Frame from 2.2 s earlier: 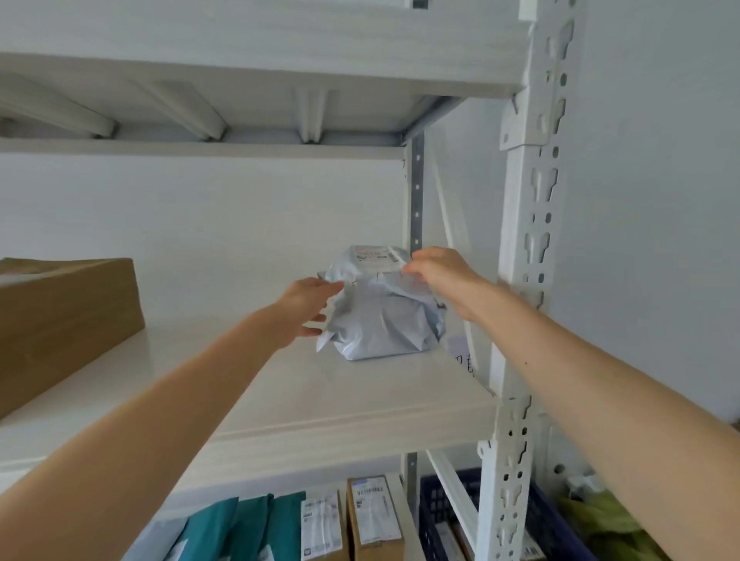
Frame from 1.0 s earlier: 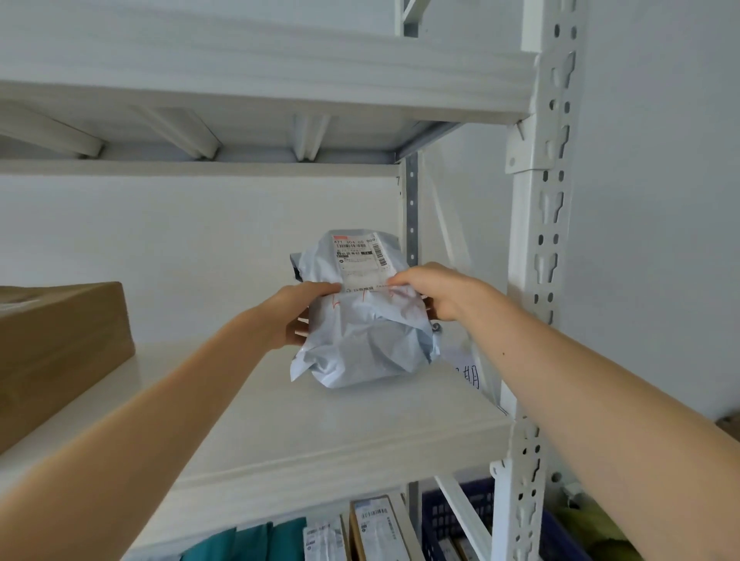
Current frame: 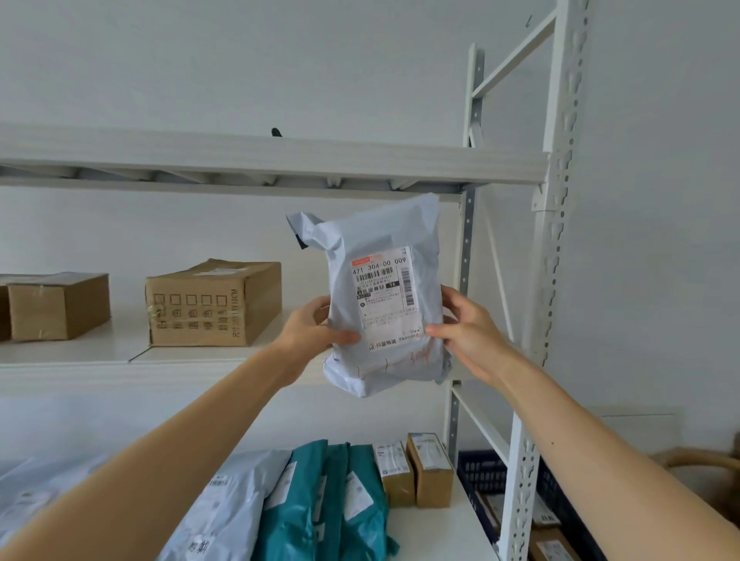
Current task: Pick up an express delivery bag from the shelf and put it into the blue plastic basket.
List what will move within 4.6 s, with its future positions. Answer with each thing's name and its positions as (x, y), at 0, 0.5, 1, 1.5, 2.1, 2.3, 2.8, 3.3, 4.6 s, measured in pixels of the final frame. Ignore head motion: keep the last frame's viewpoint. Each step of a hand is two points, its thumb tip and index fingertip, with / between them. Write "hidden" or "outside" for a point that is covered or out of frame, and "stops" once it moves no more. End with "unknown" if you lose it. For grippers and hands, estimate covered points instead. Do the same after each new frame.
small grey delivery bag with orange-marked label: (383, 295) (375, 308) (368, 301) (353, 286) (327, 280) (327, 292) (327, 300) (329, 302) hidden
left hand: (360, 343)/(347, 306) (341, 367)/(330, 319) (343, 318)/(325, 293) (331, 287)/(316, 279) (307, 275)/(301, 282) (307, 282)/(307, 288) (306, 280)/(307, 289) (297, 250)/(296, 251) outside
right hand: (423, 331)/(420, 287) (408, 372)/(412, 319) (412, 331)/(412, 298) (393, 303)/(391, 284) (358, 281)/(354, 279) (353, 277)/(349, 285) (343, 282)/(348, 297) (350, 244)/(353, 245) outside

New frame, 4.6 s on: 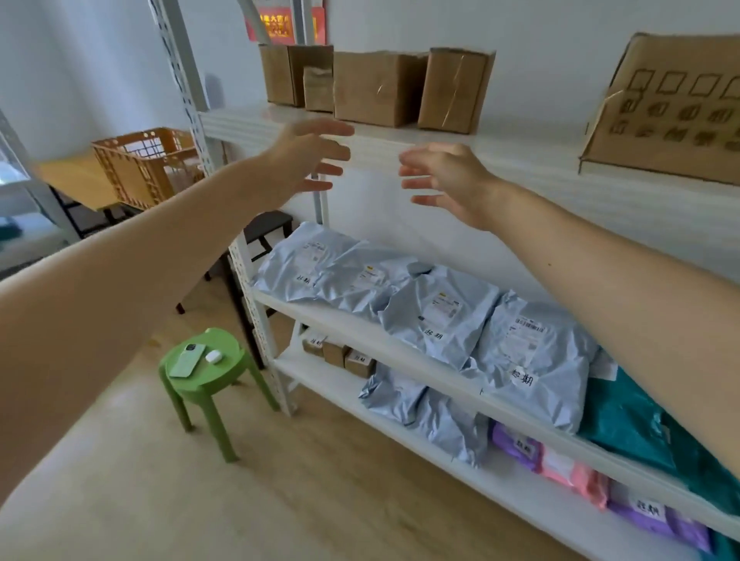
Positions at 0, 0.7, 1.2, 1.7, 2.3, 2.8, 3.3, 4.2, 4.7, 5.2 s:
large grey delivery bag with handwritten sticker: (305, 261) (305, 261) (305, 261) (305, 261) (305, 261) (305, 261) (304, 266) (295, 247) (280, 230) (278, 230)
left hand: (343, 154)/(354, 135) (315, 241)/(321, 230) (288, 254)/(297, 245) (272, 249)/(283, 244) (296, 260)/(296, 239) (295, 267)/(299, 244) (289, 256)/(292, 255) (290, 220)/(293, 222) (275, 201)/(277, 205) (262, 214)/(266, 218)
right hand: (398, 158)/(397, 161) (372, 241)/(367, 240) (344, 263)/(340, 261) (311, 260)/(315, 260) (306, 267)/(321, 249) (312, 275)/(325, 256) (325, 264)/(326, 265) (310, 257)/(311, 263) (310, 236)/(309, 232) (310, 231)/(309, 234)

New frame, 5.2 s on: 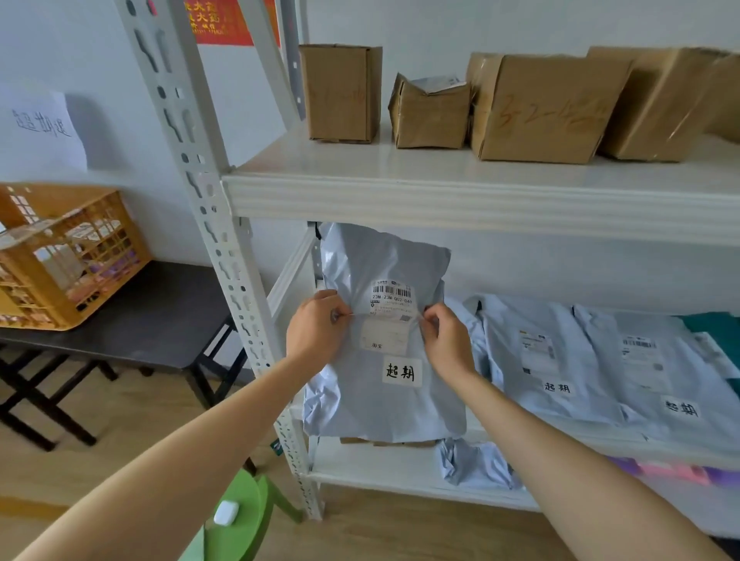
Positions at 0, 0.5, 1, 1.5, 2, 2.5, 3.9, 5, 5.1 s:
large grey delivery bag with handwritten sticker: (385, 333) (419, 396) (588, 446) outside outside outside outside outside outside
left hand: (341, 313)/(350, 317) (371, 370)/(373, 373) (524, 398)/(528, 397) outside outside outside outside outside outside
right hand: (420, 317)/(424, 323) (465, 378)/(466, 380) (650, 434)/(653, 439) outside outside outside outside outside outside

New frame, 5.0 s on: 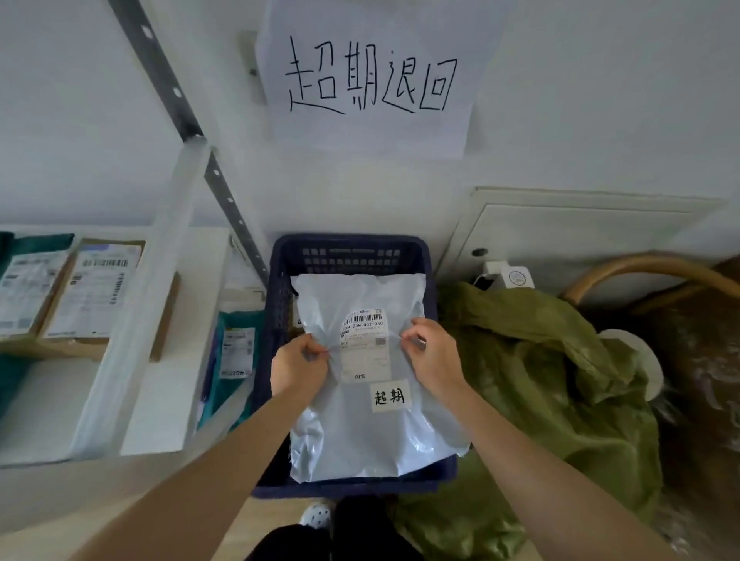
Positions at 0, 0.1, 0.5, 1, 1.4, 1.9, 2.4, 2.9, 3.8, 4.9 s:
large grey delivery bag with handwritten sticker: (368, 372) (367, 361) (363, 341) (363, 334) (362, 331) (363, 333) (363, 333) (363, 333) (363, 333) hidden
left hand: (324, 352)/(327, 352) (324, 343)/(328, 342) (330, 331)/(331, 328) (341, 334)/(342, 327) (329, 332)/(334, 317) (327, 348)/(333, 326) (319, 418)/(326, 385) outside outside outside
right hand: (402, 340)/(401, 343) (400, 332)/(400, 333) (389, 321)/(391, 322) (386, 322)/(387, 323) (391, 331)/(391, 319) (397, 345)/(399, 330) (387, 415)/(385, 393) outside/(289, 546) outside outside

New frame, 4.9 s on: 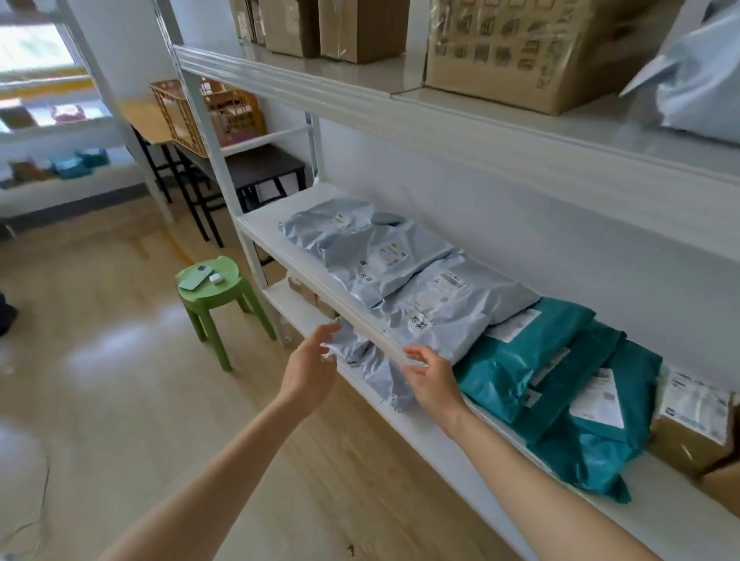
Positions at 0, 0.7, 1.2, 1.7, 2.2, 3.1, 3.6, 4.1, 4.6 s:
grey delivery bag with red handwritten numbers: (333, 226) (333, 226) (333, 226) (333, 226) (333, 226) (333, 226) (333, 226) (318, 234) (315, 232)
left hand: (325, 357)/(339, 324) (253, 256)/(265, 237) (265, 216)/(279, 204) (268, 200)/(286, 196) (296, 200)/(312, 195) (292, 221)/(308, 217) (299, 221)/(311, 211) (299, 221)/(304, 220) (294, 213)/(298, 216)
right hand: (405, 365)/(402, 348) (316, 276)/(319, 265) (315, 246)/(319, 239) (306, 224)/(315, 218) (328, 221)/(339, 218) (324, 231)/(329, 232) (313, 238)/(336, 227) (319, 238)/(338, 234) (331, 230)/(330, 236)

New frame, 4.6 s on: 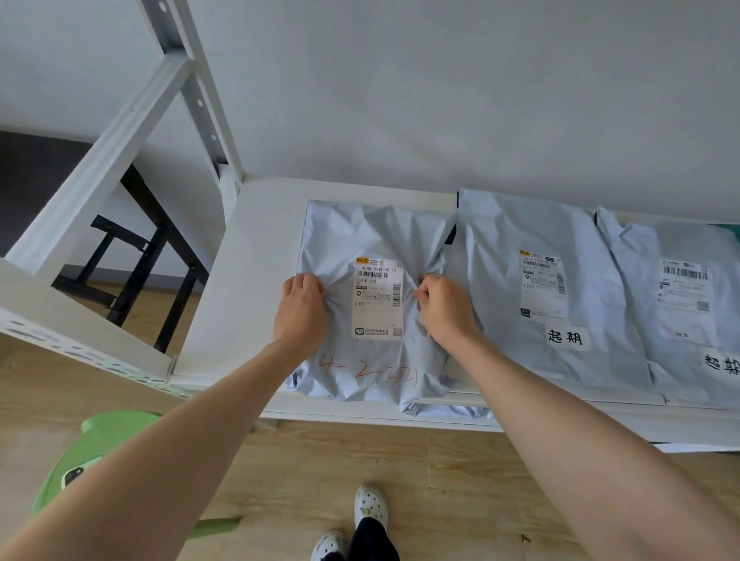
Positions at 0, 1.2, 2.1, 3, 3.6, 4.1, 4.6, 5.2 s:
grey delivery bag with red handwritten numbers: (375, 301) (370, 328) (436, 363) (397, 395) (307, 307) (304, 285) stops
left hand: (313, 292)/(318, 291) (309, 319)/(314, 320) (287, 371)/(327, 321) (254, 395)/(292, 363) (215, 300)/(239, 274) (234, 282)/(256, 248) (402, 267)/(411, 238) (512, 267)/(510, 240)
right hand: (421, 285)/(425, 296) (424, 296)/(426, 303) (546, 346)/(548, 362) (494, 354)/(496, 364) (360, 276)/(362, 284) (362, 262)/(366, 253) (487, 267)/(495, 243) (564, 284)/(572, 256)

